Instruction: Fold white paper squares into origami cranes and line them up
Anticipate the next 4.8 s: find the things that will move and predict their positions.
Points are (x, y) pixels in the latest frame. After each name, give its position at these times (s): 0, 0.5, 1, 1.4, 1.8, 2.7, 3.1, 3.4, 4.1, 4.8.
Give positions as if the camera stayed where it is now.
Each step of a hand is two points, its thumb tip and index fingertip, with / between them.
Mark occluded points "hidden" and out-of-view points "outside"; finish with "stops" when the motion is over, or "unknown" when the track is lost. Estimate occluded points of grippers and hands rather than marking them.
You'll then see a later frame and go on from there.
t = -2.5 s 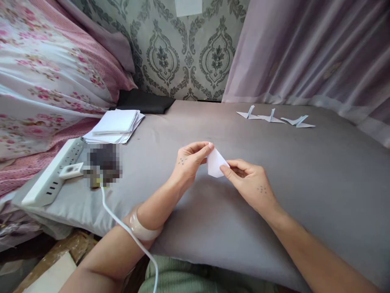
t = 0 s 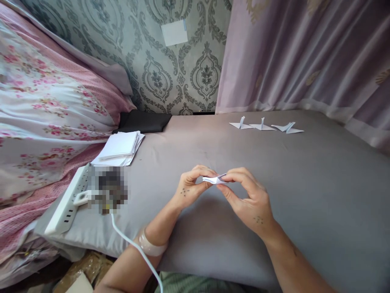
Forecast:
partly folded white paper crane: (214, 179) (218, 177) (219, 175) (215, 178) (216, 178) (217, 178) (217, 182) (215, 176) (219, 178) (222, 170)
left hand: (215, 183)/(217, 180) (215, 184)/(213, 176) (215, 183)/(216, 179) (215, 186)/(212, 181) (215, 185)/(215, 179) (216, 184)/(217, 183) (217, 181)/(219, 175) (206, 167)/(208, 167) (214, 173)/(215, 181) (220, 178)/(218, 177)
right hand: (223, 185)/(222, 181) (225, 182)/(221, 181) (225, 181)/(223, 181) (224, 185)/(220, 182) (224, 187)/(218, 185) (223, 187)/(218, 183) (221, 182)/(223, 181) (228, 176)/(226, 168) (228, 173)/(225, 167) (226, 174)/(226, 172)

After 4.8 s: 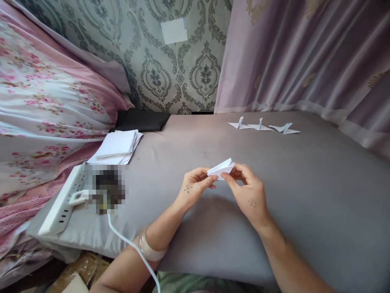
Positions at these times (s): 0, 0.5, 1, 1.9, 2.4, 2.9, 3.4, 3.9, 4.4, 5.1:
partly folded white paper crane: (221, 169) (217, 166) (214, 169) (223, 176) (215, 168) (208, 176) (214, 175) (216, 177) (214, 178) (213, 177)
left hand: (219, 178)/(217, 176) (207, 169)/(215, 170) (204, 165)/(212, 170) (222, 180)/(223, 181) (216, 174)/(214, 178) (215, 178)/(212, 179) (218, 177)/(215, 186) (213, 182)/(216, 168) (215, 175)/(213, 177) (211, 171)/(213, 175)
right hand: (225, 174)/(225, 171) (228, 176)/(227, 174) (226, 181)/(225, 175) (230, 168)/(235, 166) (216, 177)/(217, 182) (219, 182)/(217, 185) (219, 175)/(221, 185) (219, 176)/(226, 184) (224, 170)/(220, 179) (220, 171)/(216, 171)

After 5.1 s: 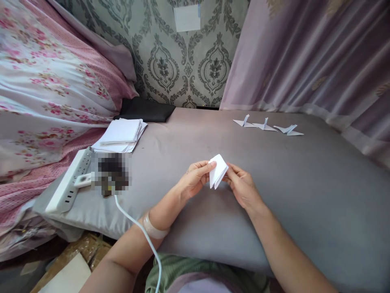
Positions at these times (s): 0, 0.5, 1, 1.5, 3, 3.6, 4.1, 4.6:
partly folded white paper crane: (218, 170) (232, 180) (234, 186) (234, 185) (216, 178) stops
left hand: (218, 163)/(219, 168) (229, 174)/(231, 176) (234, 179)/(232, 182) (233, 179)/(232, 181) (207, 179)/(210, 172) (213, 180)/(212, 177) (210, 177)/(212, 178) (204, 176)/(211, 177)
right hand: (226, 164)/(221, 165) (218, 168)/(220, 173) unknown

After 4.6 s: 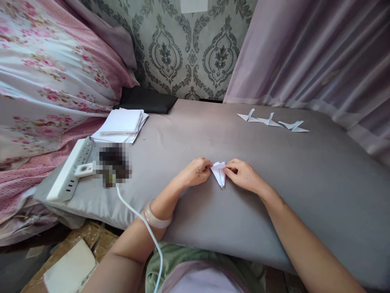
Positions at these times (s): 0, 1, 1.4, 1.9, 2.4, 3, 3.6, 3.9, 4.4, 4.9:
left hand: (206, 170)/(213, 171) (211, 166)/(211, 170) (211, 167)/(210, 170) (211, 168)/(210, 171) (211, 170)/(212, 175) (212, 167)/(211, 172) (213, 168)/(210, 172) (212, 168)/(209, 171) (211, 171)/(214, 174) (208, 174)/(212, 179)
right hand: (225, 169)/(222, 175) (224, 167)/(224, 170) (224, 167)/(225, 170) (225, 168)/(224, 171) (227, 172)/(223, 174) (226, 167)/(224, 173) (225, 168)/(225, 173) (225, 168)/(226, 173) (227, 173)/(217, 173) (234, 174)/(222, 176)

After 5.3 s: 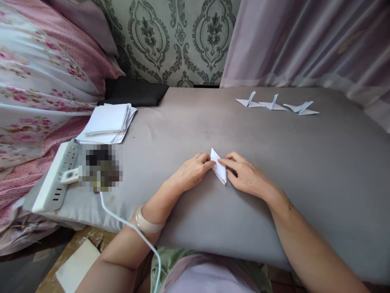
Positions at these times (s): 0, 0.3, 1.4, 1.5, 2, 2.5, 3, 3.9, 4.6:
left hand: (209, 167)/(216, 165) (209, 162)/(213, 162) (210, 160)/(210, 165) (209, 162)/(209, 163) (204, 158)/(205, 160) (206, 165)/(207, 165) (205, 166)/(206, 169) (198, 169)/(208, 169) (201, 166)/(206, 163)
right hand: (230, 169)/(217, 165) (231, 170)/(217, 162) (223, 164)/(222, 162) (223, 165)/(221, 161) (222, 165)/(221, 162) (221, 165)/(219, 165) (221, 165)/(217, 167) (229, 172)/(217, 172) (220, 166)/(219, 169)

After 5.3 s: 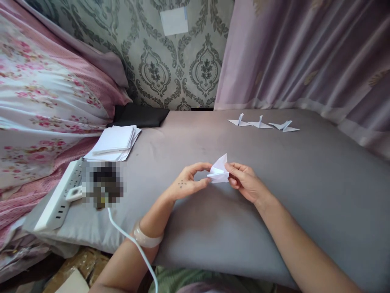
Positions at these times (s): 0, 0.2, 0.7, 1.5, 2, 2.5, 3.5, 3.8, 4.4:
partly folded white paper crane: (219, 171) (217, 172) (212, 169) (213, 167) (210, 163) (210, 163) (214, 172) stops
left hand: (211, 179)/(213, 171) (214, 173)/(212, 167) (212, 169)/(213, 164) (215, 171)/(215, 169) (212, 166)/(208, 160) (214, 171)/(214, 163) (216, 173)/(212, 168) (216, 172)/(210, 169) (212, 169)/(208, 170)
right hand: (225, 165)/(226, 173) (224, 165)/(223, 169) (227, 164)/(219, 165) (221, 172)/(225, 156) (226, 171)/(219, 160) (223, 173)/(220, 169) (220, 170)/(216, 171) (219, 169)/(215, 171) (219, 170)/(219, 166)

